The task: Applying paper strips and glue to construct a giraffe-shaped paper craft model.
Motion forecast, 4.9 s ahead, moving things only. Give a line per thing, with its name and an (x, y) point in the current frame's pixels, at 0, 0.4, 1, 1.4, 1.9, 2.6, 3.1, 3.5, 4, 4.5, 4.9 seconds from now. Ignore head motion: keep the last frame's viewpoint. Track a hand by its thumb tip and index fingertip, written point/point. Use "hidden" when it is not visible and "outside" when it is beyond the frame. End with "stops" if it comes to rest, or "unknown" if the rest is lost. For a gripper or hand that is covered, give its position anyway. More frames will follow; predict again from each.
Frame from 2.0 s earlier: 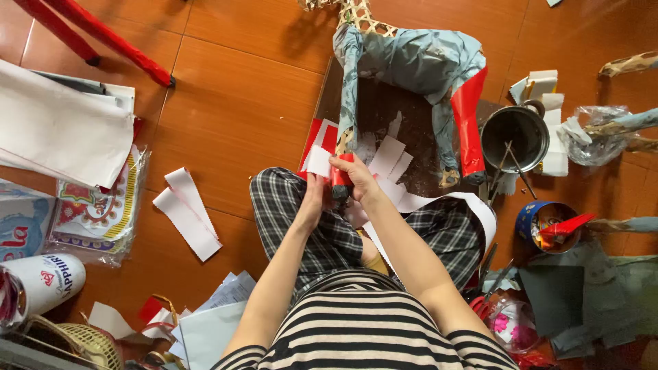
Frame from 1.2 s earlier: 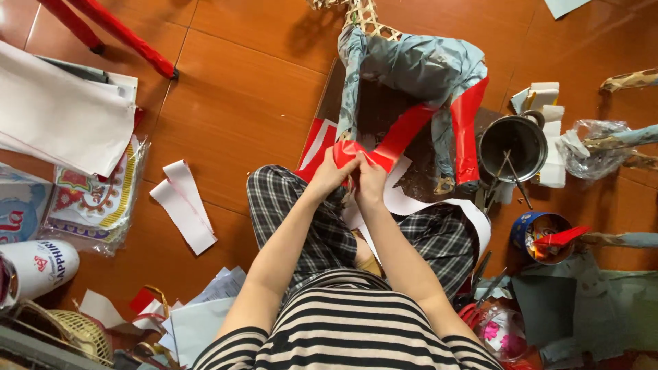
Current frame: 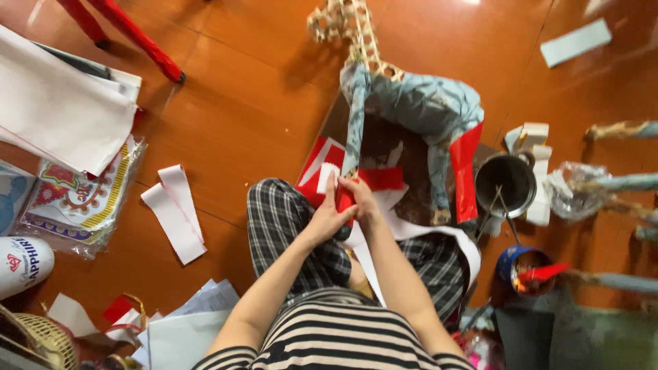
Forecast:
giraffe-shaped bamboo and paper model: (405, 111) (397, 118) (382, 115) (381, 116) (377, 117) (391, 124) (403, 106) (405, 104) (410, 104) (407, 103) (398, 101)
red paper strip with white back: (358, 183) (327, 129) (363, 148) (373, 173) (334, 165) (346, 107) (345, 161) (338, 160) (325, 135) (369, 116) (346, 137)
left hand: (355, 209)/(330, 172) (360, 122)/(361, 101) (357, 176)/(342, 161) (357, 178)/(336, 163) (361, 198)/(329, 158) (372, 137)/(367, 96) (352, 166)/(336, 147) (348, 172)/(336, 148) (329, 133)/(307, 102) (367, 130)/(359, 88) (351, 145)/(337, 134)
right hand: (340, 177)/(340, 180) (345, 178)/(351, 167) (393, 156)/(389, 153) (400, 183)/(389, 185) (349, 149)/(340, 153) (344, 170)/(352, 157) (359, 167)/(355, 168) (337, 149)/(338, 150) (342, 142)/(338, 146) (351, 144)/(348, 147) (348, 153)/(347, 150)

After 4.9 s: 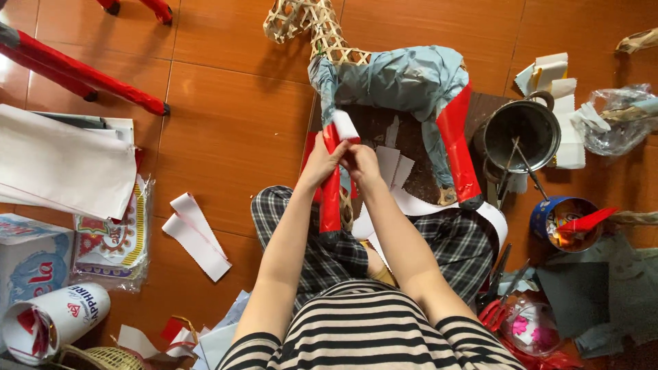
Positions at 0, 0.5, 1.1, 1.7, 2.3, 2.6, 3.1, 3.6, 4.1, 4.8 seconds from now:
giraffe-shaped bamboo and paper model: (382, 84) (384, 88) (389, 85) (407, 93) (394, 93) (382, 99) (361, 106) (361, 106) (363, 95) (366, 76)
red paper strip with white back: (341, 132) (334, 146) (330, 145) (358, 144) (344, 145) (332, 151) (304, 150) (300, 153) (308, 149) (315, 132)
thin dark glue stick: (508, 164) (508, 164) (508, 164) (525, 153) (501, 155) (491, 154) (339, 166) (328, 174) (315, 102) (349, 101)
left hand: (345, 142)/(330, 131) (342, 152)/(325, 133) (326, 131)/(293, 107) (346, 141)/(334, 115) (339, 133)/(323, 114) (321, 128)/(323, 116) (299, 133)/(315, 120) (283, 136)/(313, 122) (292, 128)/(323, 118) (329, 138)/(310, 117)
right hand: (349, 146)/(346, 143) (329, 134)/(331, 136) (337, 116)/(336, 114) (504, 169)/(522, 157) (506, 185)/(498, 173) (492, 193)/(489, 177) (362, 186)/(359, 174) (356, 201)/(353, 190) (314, 139)/(328, 140) (330, 121)/(334, 125)

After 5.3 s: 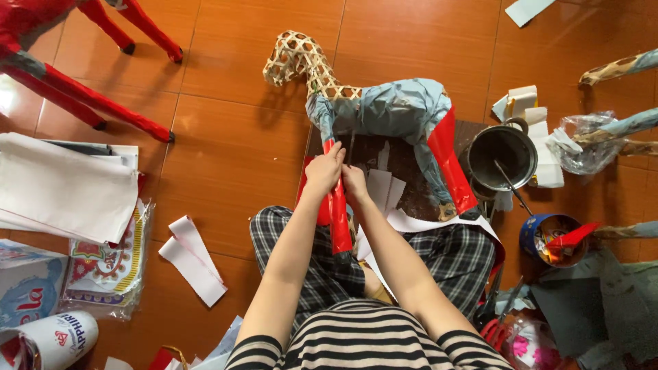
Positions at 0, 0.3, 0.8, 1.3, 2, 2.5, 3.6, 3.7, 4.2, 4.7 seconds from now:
giraffe-shaped bamboo and paper model: (370, 113) (376, 114) (361, 151) stops
red paper strip with white back: (332, 159) (335, 174) (287, 285) stops
thin dark glue stick: (351, 149) (356, 142) (352, 199) (347, 211) (343, 205) (345, 216) (331, 221) (329, 222) (327, 225) (326, 233)
left hand: (344, 150)/(339, 140) (331, 151)/(322, 135) (316, 180)/(311, 173) (314, 197)/(311, 190) (321, 193)/(333, 187) (318, 194)/(335, 199) (304, 192)/(323, 201) (302, 194)/(323, 198) (302, 196)/(311, 213) (294, 200)/(306, 224)
right hand: (339, 161)/(334, 168) (363, 172)/(350, 173) (366, 231)/(358, 227) (368, 237)/(361, 230) (361, 235)/(355, 227) (360, 238)/(358, 227) (342, 247)/(336, 241) (343, 246)/(338, 236) (344, 246)/(334, 235) (341, 251)/(333, 238)

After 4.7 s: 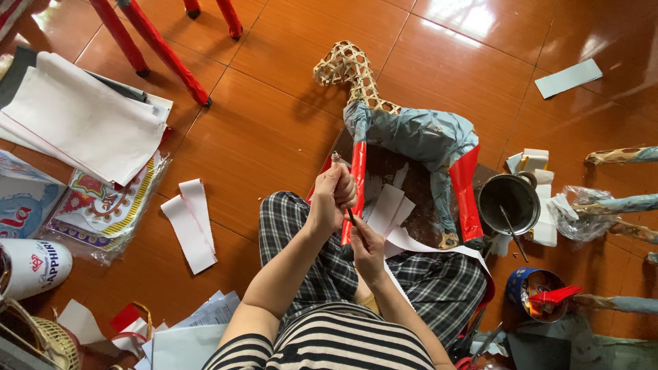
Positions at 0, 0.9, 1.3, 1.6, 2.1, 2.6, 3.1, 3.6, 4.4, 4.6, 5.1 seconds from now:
thin dark glue stick: (347, 203) (345, 203) (344, 203) (344, 203) (348, 200) (348, 204) (361, 193) (369, 195) (368, 193) stops
left hand: (334, 160)/(337, 186) (334, 163)/(340, 182) (326, 161)/(331, 187) (324, 160)/(329, 189) (337, 163)/(349, 177) (336, 163)/(340, 188) (342, 170)/(346, 158) (332, 174)/(335, 169) (336, 173)/(335, 173) (336, 174)/(333, 173) (336, 169)/(337, 165)
right hand: (352, 229)/(348, 215) (350, 228)/(347, 212) (350, 226)/(350, 213) (349, 227)/(350, 214) (350, 224)/(350, 210) (352, 229)/(350, 213) (370, 219)/(369, 209) (380, 215)/(382, 205) (387, 216)/(388, 204) stops

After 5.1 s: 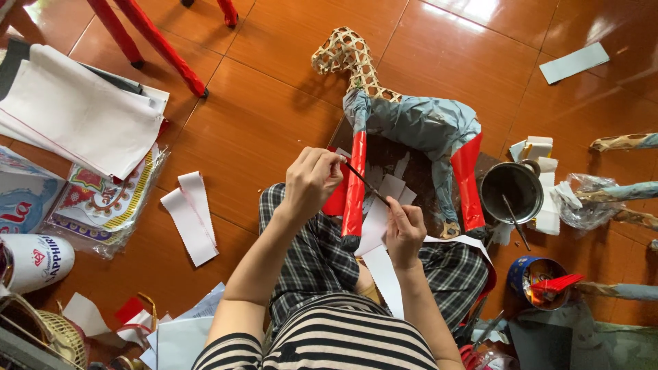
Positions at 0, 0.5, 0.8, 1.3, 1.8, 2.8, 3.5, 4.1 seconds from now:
thin dark glue stick: (366, 183) (369, 189) (369, 188) (369, 187) (369, 189) (383, 179) (384, 190) (380, 192)
left hand: (333, 162)/(335, 158) (335, 170)/(337, 162) (336, 167)/(338, 163) (339, 166)/(340, 164) (339, 158)/(341, 158) (347, 175)/(345, 169) (348, 177)/(347, 175) (347, 166)/(348, 170)
right hand: (388, 207)/(390, 198) (393, 210)/(393, 200) (393, 209)/(393, 200) (380, 210)/(381, 201) (376, 211)/(377, 202) (407, 202)/(406, 192) (419, 209)/(414, 196) (407, 210)/(404, 198)

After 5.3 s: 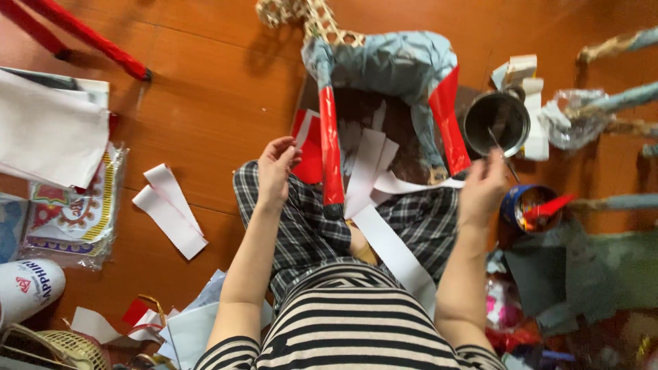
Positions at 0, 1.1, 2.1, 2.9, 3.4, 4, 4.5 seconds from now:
giraffe-shaped bamboo and paper model: (372, 70) (405, 80) (317, 87) (316, 81) (272, 108) stops
thin dark glue stick: (498, 146) (513, 168) stops
dark grey paper sheet: (537, 280) (537, 280) (537, 280) (610, 277) (547, 274) (360, 161) (376, 165)
left hand: (290, 148)/(290, 139) (355, 175)/(355, 165) (317, 158)/(311, 143) (311, 163)/(305, 150) (288, 170)/(282, 159) (316, 197)/(328, 194) (362, 223)/(366, 202)
right hand: (481, 161)/(493, 146) (362, 155)/(370, 135) (503, 271)/(505, 273) (512, 278)/(515, 281) (557, 303)/(555, 310) (391, 203)/(391, 207) (404, 199)/(397, 191)

